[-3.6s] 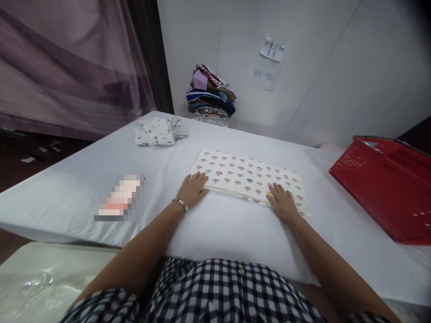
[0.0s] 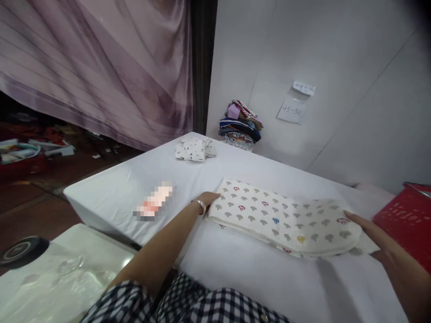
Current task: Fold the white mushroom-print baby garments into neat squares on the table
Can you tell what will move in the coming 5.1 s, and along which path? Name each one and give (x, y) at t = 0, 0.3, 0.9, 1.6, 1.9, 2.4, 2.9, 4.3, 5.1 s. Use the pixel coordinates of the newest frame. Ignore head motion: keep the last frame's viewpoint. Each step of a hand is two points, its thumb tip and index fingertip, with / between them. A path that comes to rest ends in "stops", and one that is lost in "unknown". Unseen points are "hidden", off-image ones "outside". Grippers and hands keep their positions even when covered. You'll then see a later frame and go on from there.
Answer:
white mushroom-print baby garment: (283, 221) (254, 210) (227, 200) (226, 198) (230, 200) (235, 202) (227, 201) (225, 201) (226, 205)
left hand: (222, 193)/(222, 199) (221, 195)/(221, 199) (220, 197)/(219, 201) (219, 190)/(220, 200) (221, 198)/(220, 200) (218, 199)/(220, 200) (211, 190)/(212, 191) (210, 190)/(210, 192) (212, 180)/(211, 184)
right hand: (342, 213)/(329, 216) (274, 191)/(275, 185) (226, 190)/(231, 187) (218, 195)/(225, 190) (242, 197)/(243, 192) (272, 206)/(276, 204) (262, 209)/(269, 204) (237, 226)/(235, 209) (233, 222)/(231, 209)

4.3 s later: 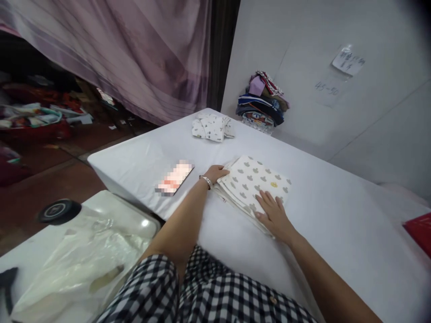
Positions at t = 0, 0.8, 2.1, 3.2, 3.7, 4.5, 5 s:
left hand: (229, 173)/(229, 174) (231, 162)/(229, 166) (234, 197)/(232, 192) (233, 196)/(229, 200) (234, 195)/(231, 196) (233, 188)/(227, 196) (234, 185)/(230, 193)
right hand: (257, 213)/(256, 196) (254, 208)/(251, 195) (249, 199)/(249, 186) (243, 200)/(240, 187) (241, 195)/(236, 186) (258, 179)/(260, 170) (247, 174)/(248, 162)

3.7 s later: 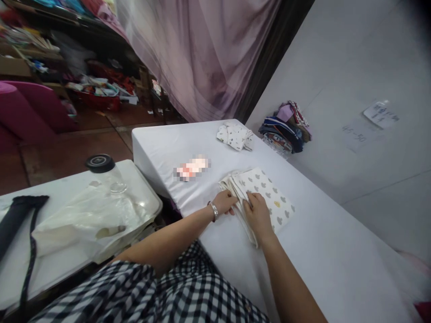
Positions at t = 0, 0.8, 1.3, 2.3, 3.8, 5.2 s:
white mushroom-print baby garment: (260, 199) (254, 202) (254, 202) (258, 203) (292, 209) (290, 209)
left hand: (239, 200)/(236, 200) (240, 193)/(233, 199) (242, 190)/(236, 197) (237, 174)/(227, 170) (270, 210)/(271, 209) (264, 207)/(265, 209)
right hand: (246, 201)/(244, 192) (265, 194)/(269, 186) (256, 185)/(260, 176) unknown

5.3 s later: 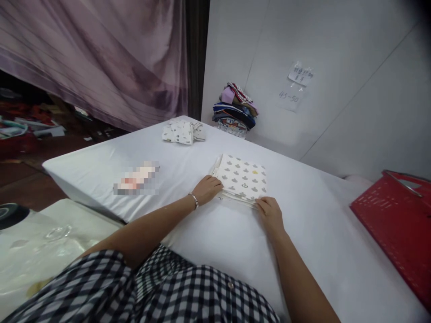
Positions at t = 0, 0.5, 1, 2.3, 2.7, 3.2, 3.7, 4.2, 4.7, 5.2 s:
left hand: (219, 188)/(222, 189) (221, 182)/(224, 183) (223, 190)/(224, 192) (223, 185)/(229, 185) (220, 192)/(227, 189) (234, 187)/(234, 177) (229, 186)/(229, 177) (213, 174)/(211, 174) (218, 174)/(213, 176) (217, 173)/(214, 175)
right hand: (258, 205)/(254, 201) (261, 204)/(257, 199) (261, 205)/(258, 204) (260, 204)/(255, 197) (258, 206)/(254, 201) (256, 186)/(254, 180) (252, 186)/(254, 180) (261, 188)/(266, 183) stops

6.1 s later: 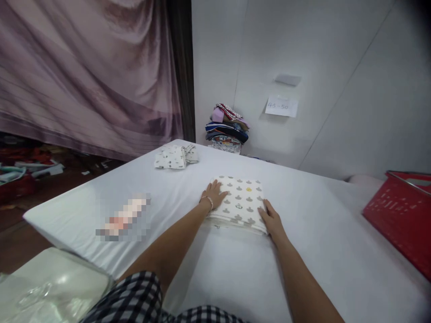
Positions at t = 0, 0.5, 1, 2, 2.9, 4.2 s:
white mushroom-print baby garment: (238, 203) (238, 203) (240, 202) (238, 205) (238, 203) (244, 230)
left hand: (226, 193)/(221, 184) (218, 190)/(210, 184) (219, 198)/(209, 195) (209, 209)/(216, 203) (205, 221)/(214, 207) (214, 204)/(219, 212)
right hand: (260, 209)/(263, 200) (259, 202)/(267, 200) (261, 204)/(270, 197) (274, 227)/(266, 210) (266, 216)/(263, 201) (252, 198)/(254, 190)

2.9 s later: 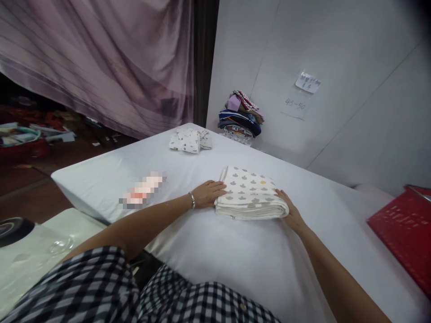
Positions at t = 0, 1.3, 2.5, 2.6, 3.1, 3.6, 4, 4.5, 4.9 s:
white mushroom-print baby garment: (251, 193) (254, 218) (259, 217) (258, 218) (260, 218) (258, 219) (258, 220) (257, 221) (254, 219)
left hand: (217, 205)/(226, 193) (228, 190)/(231, 199) (232, 194)/(226, 197) (229, 195)/(224, 195) (229, 222)/(237, 217) (228, 228)/(232, 229) (234, 247)/(237, 249) (230, 199)/(227, 200) (228, 188)/(223, 193)
right hand: (277, 208)/(274, 195) (266, 190)/(267, 183) (311, 231)/(306, 221) (309, 243)/(305, 228) (300, 250)/(298, 229) (297, 250)/(296, 230) (297, 249)/(296, 230) (298, 235)/(292, 221) (261, 213)/(263, 203)

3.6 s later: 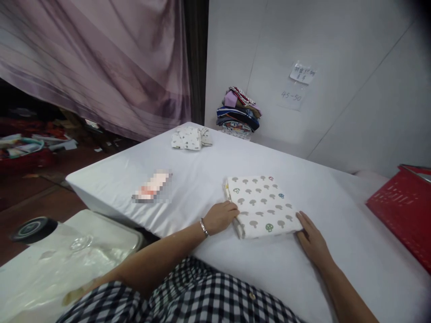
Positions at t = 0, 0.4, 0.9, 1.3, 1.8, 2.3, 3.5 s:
left hand: (233, 215)/(238, 215) (240, 231)/(243, 233) (234, 188)/(231, 190) (231, 180)/(227, 185) (231, 181)/(226, 186) (231, 181)/(224, 183) (240, 212)/(233, 211)
right hand: (299, 231)/(297, 214) (299, 231)/(297, 214) (299, 217)/(293, 205) (263, 201)/(265, 191) (259, 183)/(262, 175) (267, 182)/(269, 176) (288, 198)/(290, 196)

